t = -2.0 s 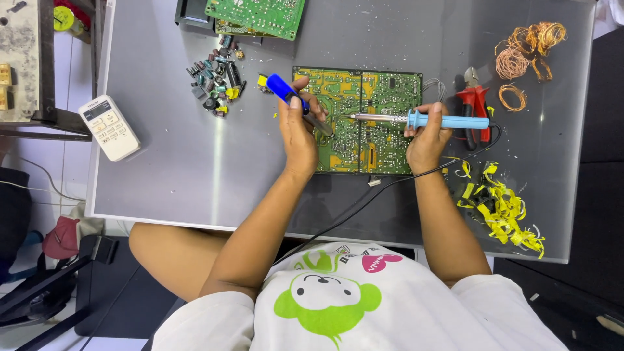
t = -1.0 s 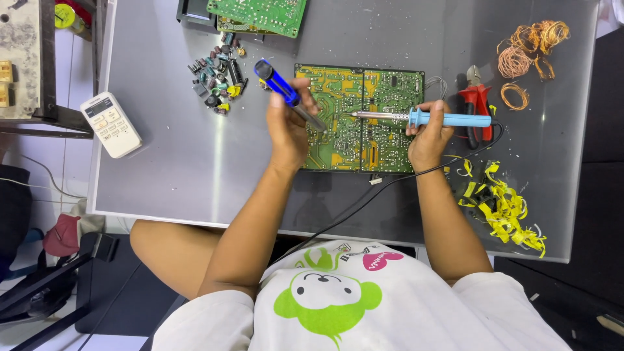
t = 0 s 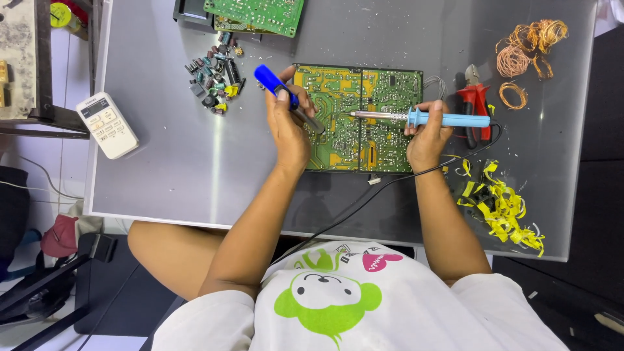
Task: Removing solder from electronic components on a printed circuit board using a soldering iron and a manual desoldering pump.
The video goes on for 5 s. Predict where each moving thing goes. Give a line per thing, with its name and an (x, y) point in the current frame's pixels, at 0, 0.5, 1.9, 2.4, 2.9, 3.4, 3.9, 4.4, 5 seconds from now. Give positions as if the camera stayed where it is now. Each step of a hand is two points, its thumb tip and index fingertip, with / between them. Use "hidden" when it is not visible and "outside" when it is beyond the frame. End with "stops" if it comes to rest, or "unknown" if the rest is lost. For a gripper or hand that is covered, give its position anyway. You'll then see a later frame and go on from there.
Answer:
blue and silver desoldering pump: (291, 100) (306, 100) (271, 108) (290, 104) (308, 101) (303, 104) (276, 107) (275, 96) (303, 81)
soldering iron with light blue handle: (418, 118) (418, 118) (421, 114) (416, 120) (417, 120) (418, 117) (419, 109) (405, 121) (404, 121)
left hand: (282, 92)/(290, 69) (299, 93)/(309, 73) (260, 95)/(272, 79) (286, 94)/(294, 77) (319, 104)/(319, 83) (314, 106)/(316, 87) (259, 93)/(286, 81) (268, 88)/(280, 68) (313, 76)/(309, 55)
right hand: (441, 103)/(419, 106) (442, 104)/(420, 107) (450, 103)/(424, 101) (450, 105)/(419, 109) (450, 106)/(419, 110) (451, 105)/(421, 105) (452, 102)/(426, 98) (419, 121)/(410, 116) (422, 120)/(409, 117)

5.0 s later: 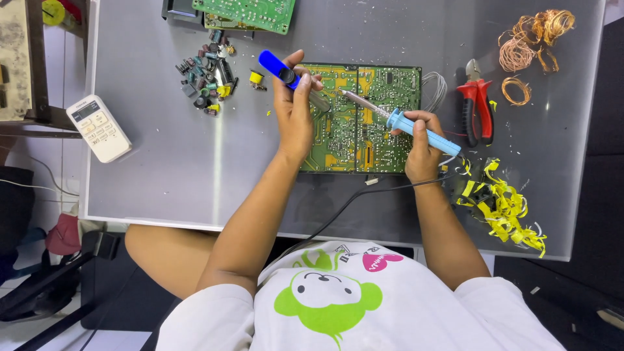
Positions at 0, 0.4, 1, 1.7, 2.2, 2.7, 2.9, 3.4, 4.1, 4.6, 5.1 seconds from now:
blue and silver desoldering pump: (294, 83) (336, 90) (267, 103) (266, 95) (287, 78) (299, 74) (323, 75) (268, 92) (272, 86) (288, 72) (314, 73)
left hand: (304, 77)/(300, 55) (347, 96)/(348, 69) (234, 98)/(290, 109) (256, 83)/(264, 64) (288, 69)/(287, 49) (315, 75)/(309, 51) (335, 82)/(337, 68) (232, 87)/(288, 96) (258, 74)/(264, 53) (278, 65)/(284, 46) (330, 77)/(325, 52)
right hand: (419, 120)/(406, 116) (423, 120)/(409, 115) (424, 117)/(408, 113) (420, 117)/(406, 114) (421, 118)/(407, 115) (421, 118)/(407, 115) (421, 118)/(407, 115) (421, 118)/(407, 115) (431, 120)/(411, 118) (428, 122)/(409, 123) (435, 122)/(414, 120)

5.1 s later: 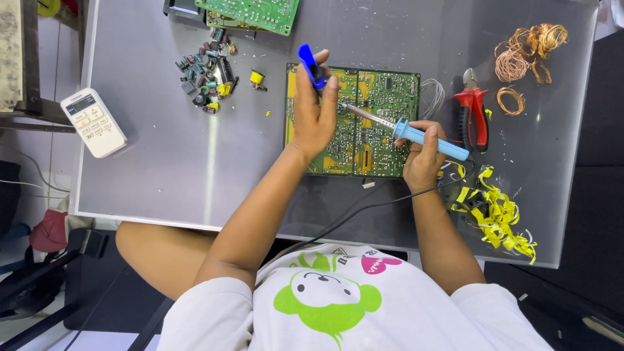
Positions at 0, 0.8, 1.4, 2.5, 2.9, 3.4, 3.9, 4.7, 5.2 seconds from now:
blue and silver desoldering pump: (316, 75) (257, 98) (273, 77) (322, 74) (271, 74) (276, 70) (291, 61) (303, 64) (253, 99)
left hand: (332, 80)/(327, 55) (226, 81)/(272, 98) (257, 64)/(257, 40) (336, 84)/(318, 47) (258, 66)/(283, 54) (262, 48)/(264, 21) (280, 47)/(280, 24) (312, 62)/(302, 34) (219, 77)/(263, 86)

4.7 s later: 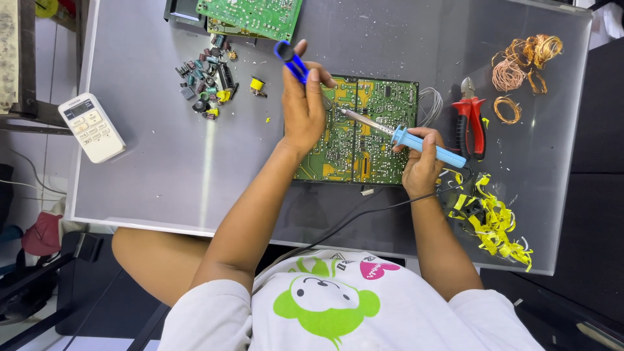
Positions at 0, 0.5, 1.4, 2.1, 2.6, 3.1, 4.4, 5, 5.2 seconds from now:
blue and silver desoldering pump: (303, 75) (254, 109) (246, 129) stops
soldering iron with light blue handle: (404, 137) (405, 136) (502, 118) (428, 157) (399, 147) (400, 149) (400, 151) stops
left hand: (312, 73)/(303, 45) (220, 88)/(264, 96) (248, 124)/(237, 114) (255, 130)/(244, 120) (256, 131)/(245, 121) (255, 132)/(246, 121) (261, 132)/(245, 121) (259, 132)/(242, 120) (257, 131)/(239, 120)
right hand: (430, 137)/(410, 133) (434, 135)/(413, 131) (561, 123)/(514, 110) (454, 153)/(435, 148) (420, 139)/(402, 138) (421, 141)/(402, 141) (423, 145)/(404, 145) (426, 147)/(408, 148) (418, 145)/(401, 146)

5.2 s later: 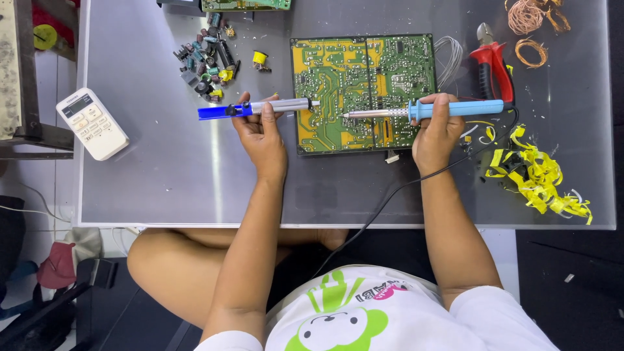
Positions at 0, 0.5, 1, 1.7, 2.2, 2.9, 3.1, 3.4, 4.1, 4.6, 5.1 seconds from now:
left hand: (267, 105)/(247, 96) (266, 109)/(245, 96) (267, 109)/(247, 96) (269, 109)/(249, 95) (273, 110)/(254, 96) (272, 111)/(253, 97) (273, 111)/(254, 97) (272, 110)/(253, 95) (266, 106)/(255, 93) stops
right hand: (445, 95)/(425, 103) (436, 95)/(417, 100) (439, 95)/(419, 102) (428, 97)/(417, 104) (425, 101)/(420, 107) (427, 96)/(416, 105) (436, 96)/(422, 106) (441, 97)/(428, 104) (438, 96)/(423, 101) (434, 95)/(421, 101) (442, 96)/(424, 102)

